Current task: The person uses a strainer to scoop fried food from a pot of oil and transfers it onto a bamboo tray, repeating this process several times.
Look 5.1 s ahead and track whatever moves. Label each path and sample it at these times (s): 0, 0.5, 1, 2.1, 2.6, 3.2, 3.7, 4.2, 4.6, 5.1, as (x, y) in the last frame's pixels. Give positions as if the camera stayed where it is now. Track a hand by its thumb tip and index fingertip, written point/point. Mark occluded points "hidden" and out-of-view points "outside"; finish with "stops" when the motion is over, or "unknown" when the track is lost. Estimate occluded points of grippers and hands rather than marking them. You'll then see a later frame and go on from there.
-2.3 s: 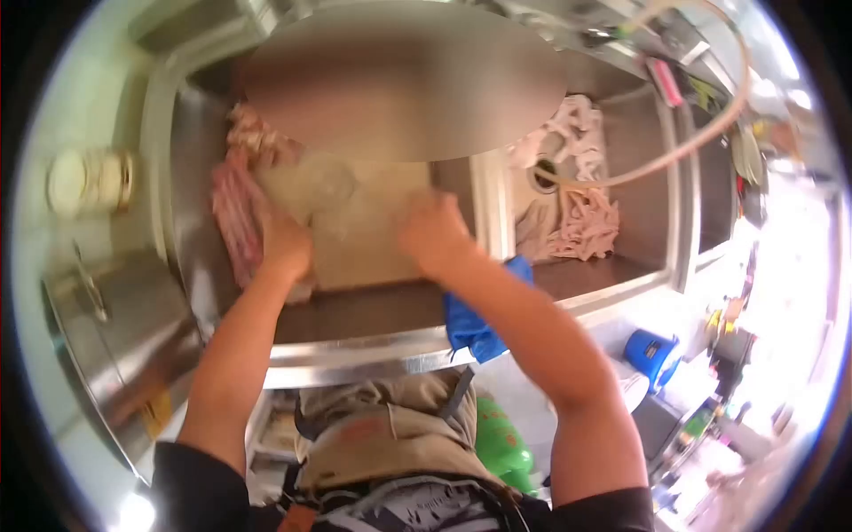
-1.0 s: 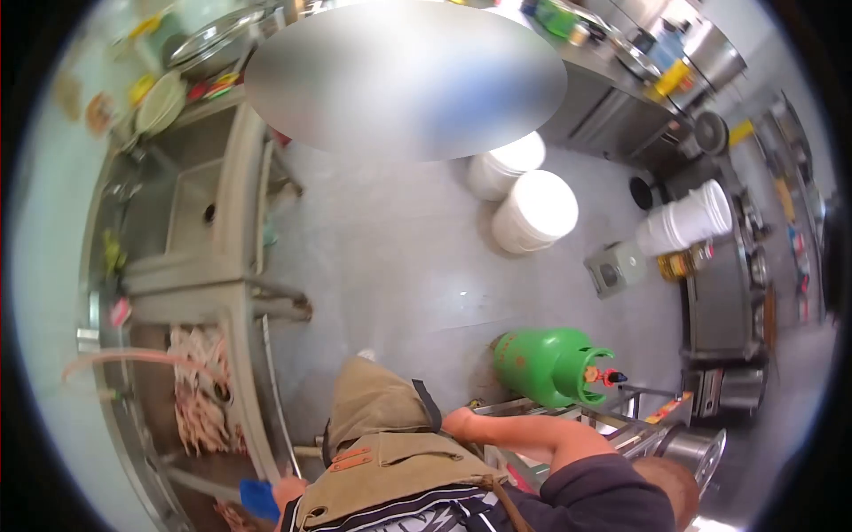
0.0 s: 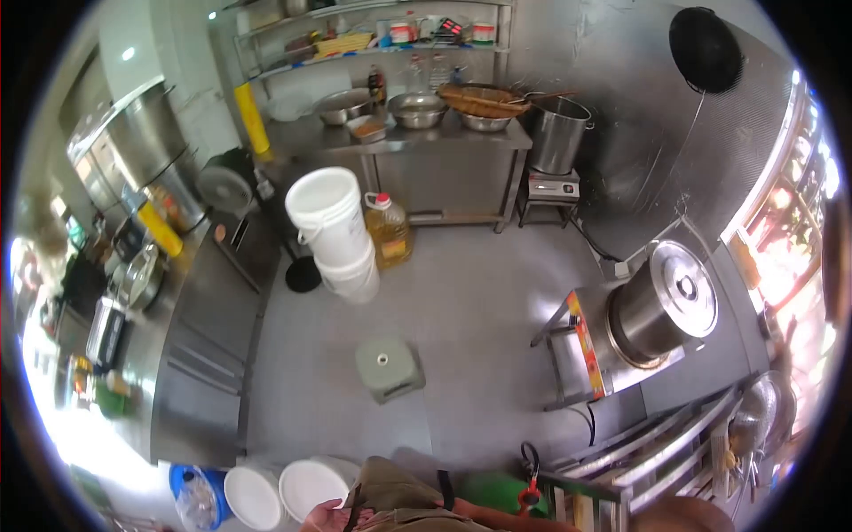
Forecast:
wire strainer with wooden handle: (482, 97) (482, 97) (482, 97) (482, 97) (482, 97) (482, 97) (482, 97) (482, 95) (526, 61) (553, 108)
wooden chopstick: hidden hidden (492, 110) (492, 110) (492, 110) (492, 110) (492, 110) (484, 104) (478, 93) (470, 105)
left hand: (333, 502)/(349, 504) (434, 322)/(435, 339) (484, 197)/(482, 204) (474, 48)/(469, 41) (466, 34)/(460, 31) (476, 36)/(474, 39) (486, 81)/(482, 82) (496, 102)/(491, 102) (490, 90)/(488, 93) (488, 106)/(480, 107)
right hand: (432, 507)/(431, 509) (523, 328)/(518, 343) (543, 188)/(542, 199) (547, 143)/(547, 151) (548, 138)/(547, 145) (575, 110)/(576, 119) (542, 86)/(544, 92) (536, 87)/(536, 90) (563, 85)/(561, 88) (580, 107)/(581, 106)

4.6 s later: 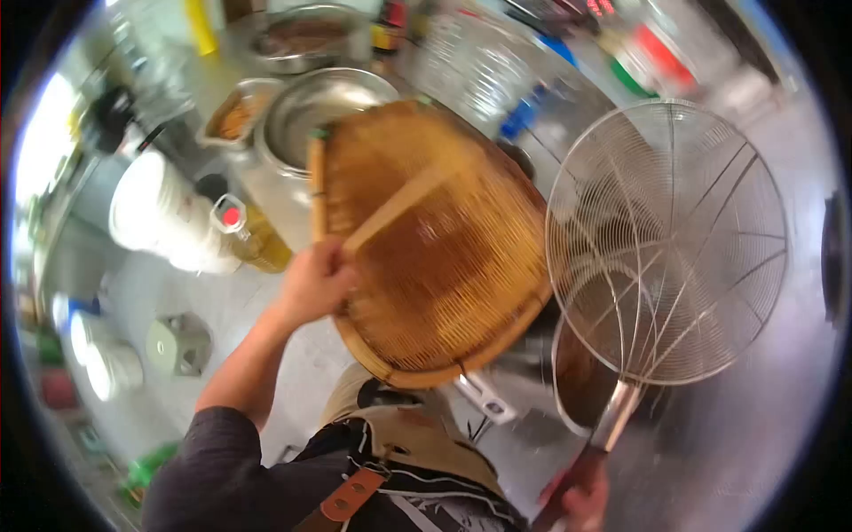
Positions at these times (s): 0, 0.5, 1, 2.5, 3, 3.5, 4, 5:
wire strainer with wooden handle: (666, 243) (606, 341) (551, 332) (587, 329) (582, 353) (564, 361) (591, 326) (564, 341)
woven bamboo tray: (429, 243) (428, 251) (425, 246) (429, 257) (427, 263) (431, 268) (427, 266) (425, 265)
wooden chopstick: (395, 209) (304, 240) (314, 251) (304, 247) (304, 244) (306, 247) stops
left hand: (350, 266)/(347, 262) (337, 284)/(311, 269) (354, 310)/(336, 303) (348, 309)/(337, 299) stops
right hand: (577, 466)/(578, 449) (622, 417)/(628, 413) (583, 380)/(590, 370) (613, 396)/(618, 396) (591, 409)/(591, 413) (588, 387)/(586, 395) (600, 395)/(605, 395) (589, 399)/(595, 392)

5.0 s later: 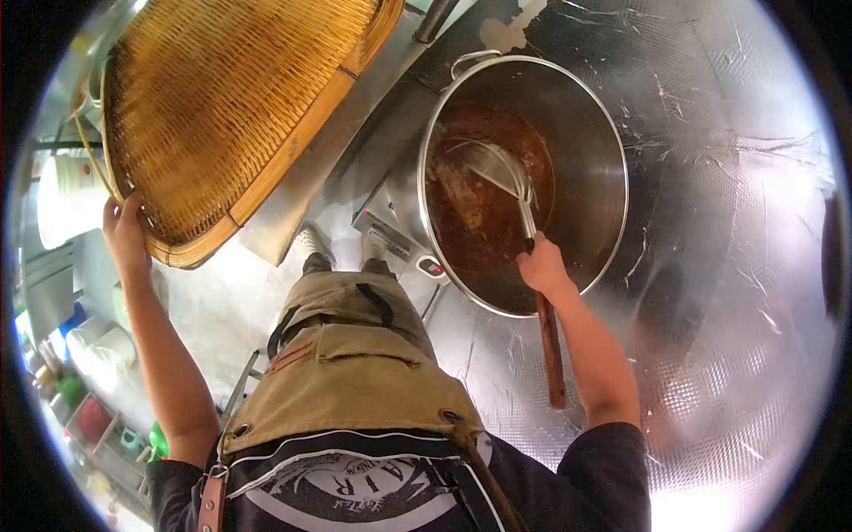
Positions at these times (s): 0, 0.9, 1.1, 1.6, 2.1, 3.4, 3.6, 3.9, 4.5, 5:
wire strainer with wooden handle: (490, 170) (485, 185) (502, 184) (502, 193) (538, 143) (480, 168) (489, 183) (485, 186) (466, 182) (462, 172)
right hand: (526, 253)/(537, 243) (543, 318)/(549, 320) (558, 326)/(563, 327) (553, 284)/(558, 291) (568, 248)/(577, 244) (506, 260)/(515, 271) (522, 267)/(529, 278) (506, 250)/(510, 260) (507, 257)/(515, 266) (478, 246)/(489, 253)

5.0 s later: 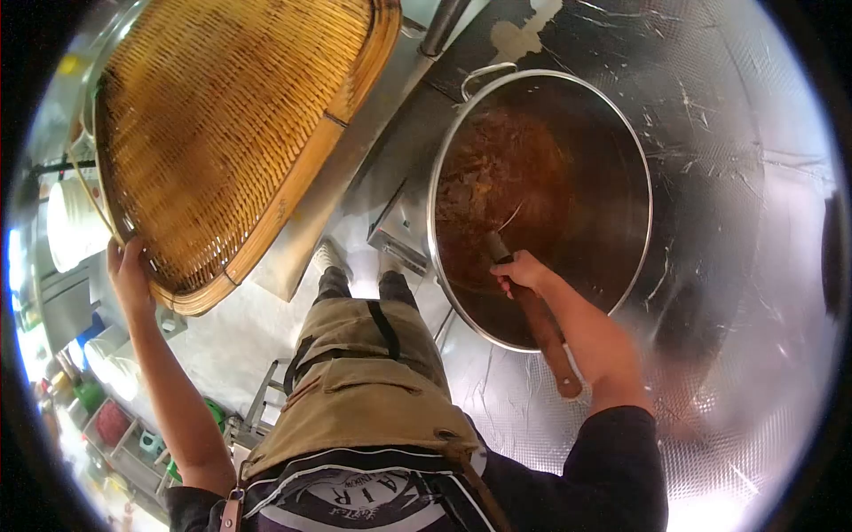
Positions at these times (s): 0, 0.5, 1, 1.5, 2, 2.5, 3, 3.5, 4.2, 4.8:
wire strainer with wooden handle: (477, 193) (505, 193) (542, 214) (531, 232) (534, 243) (558, 241) (554, 250) (572, 248) (579, 259) (579, 248)
woven bamboo tray: (234, 136) (236, 130) (225, 117) (215, 119) (206, 122) (209, 120) (214, 121) (213, 124) (216, 120) (189, 125)
right hand: (494, 273)/(505, 279) (531, 318)/(540, 323) (535, 321)/(534, 337) (522, 337)/(519, 352) (527, 344)/(524, 359) (532, 347)/(524, 361) (529, 351)/(519, 363) (508, 375)/(500, 386) (508, 381)/(504, 392) (509, 376)/(508, 380)

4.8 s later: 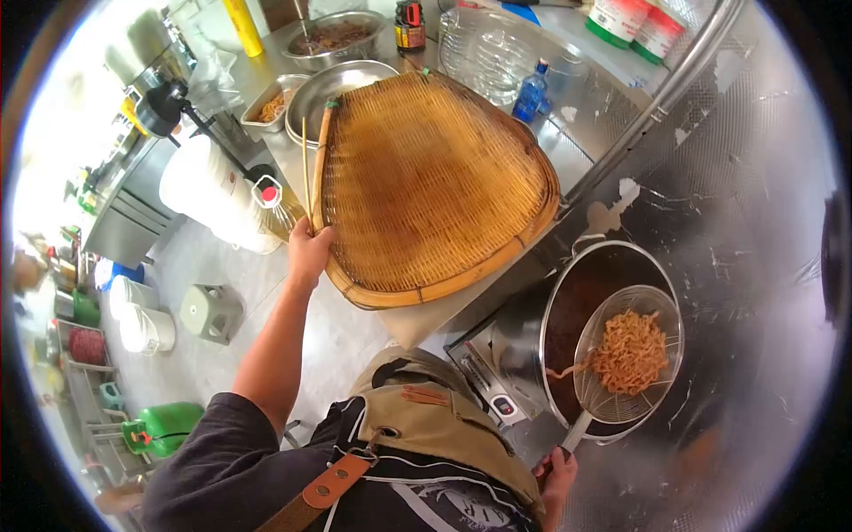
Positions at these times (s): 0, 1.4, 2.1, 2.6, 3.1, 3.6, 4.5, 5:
wire strainer with wooden handle: (628, 354) (663, 307) (436, 146) (493, 129) (673, 293) (614, 327) (607, 327) (587, 299)
woven bamboo tray: (429, 190) (428, 193) (377, 182) (380, 183) (425, 204) (432, 204) (429, 203) (423, 207)
wooden chopstick: (306, 173) (302, 166) (300, 204) (299, 189) (306, 200) stops
left hand: (331, 229)/(328, 223) (325, 217)/(326, 218) (309, 241)/(315, 239) (314, 238)/(317, 236) (326, 249)/(324, 244) (330, 252)/(330, 250) (337, 238)/(329, 235) (329, 246)/(324, 241)
right hand: (562, 448)/(559, 454) (599, 449)/(597, 452) (513, 299)/(526, 299) (543, 315)/(548, 319) (629, 426)/(634, 415) (599, 374)/(604, 373) (622, 424)/(639, 388) (626, 355)/(628, 336)

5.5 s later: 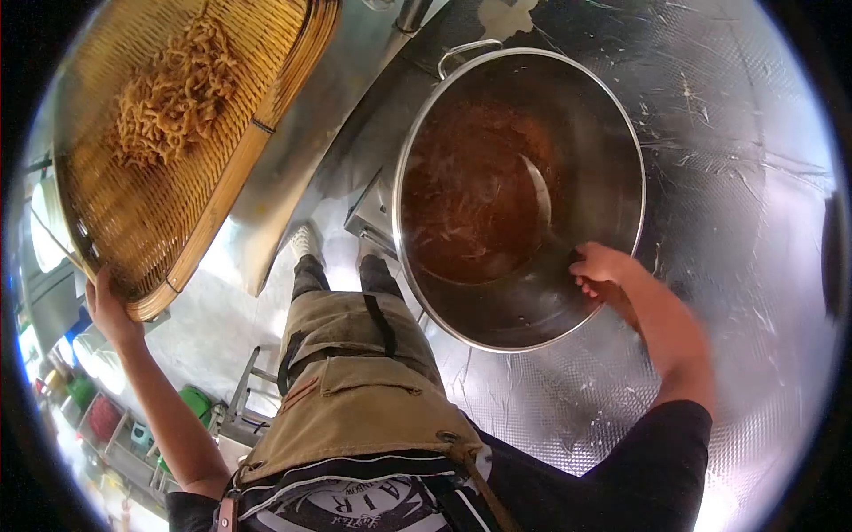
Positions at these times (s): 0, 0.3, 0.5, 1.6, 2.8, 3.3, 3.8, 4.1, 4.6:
wire strainer with wooden handle: (513, 202) (463, 198) (459, 180) (466, 189) (460, 191) (490, 188) (519, 245) (590, 236) (553, 253)
woven bamboo tray: (184, 130) (179, 130) (178, 125) (192, 131) (188, 124) (179, 106) (161, 113) (163, 115) (169, 111)
wooden chopstick: (57, 242) (60, 247) (61, 244) (65, 245) (63, 238) (70, 235) stops
left hand: (109, 275)/(102, 260) (111, 275)/(104, 262) (106, 268)/(106, 258) (114, 266)/(110, 253) (114, 261)/(111, 250) (117, 255)/(114, 243) (115, 251)/(110, 233) (118, 256)/(114, 238) (119, 249)/(113, 235)
right hand: (576, 271)/(576, 268) (508, 271)/(514, 272) (516, 277)/(525, 278) (499, 257)/(508, 275) (494, 267)/(506, 281) (521, 330)/(525, 343) (494, 388)/(491, 398) (492, 395)/(485, 404) (479, 392)/(474, 401)

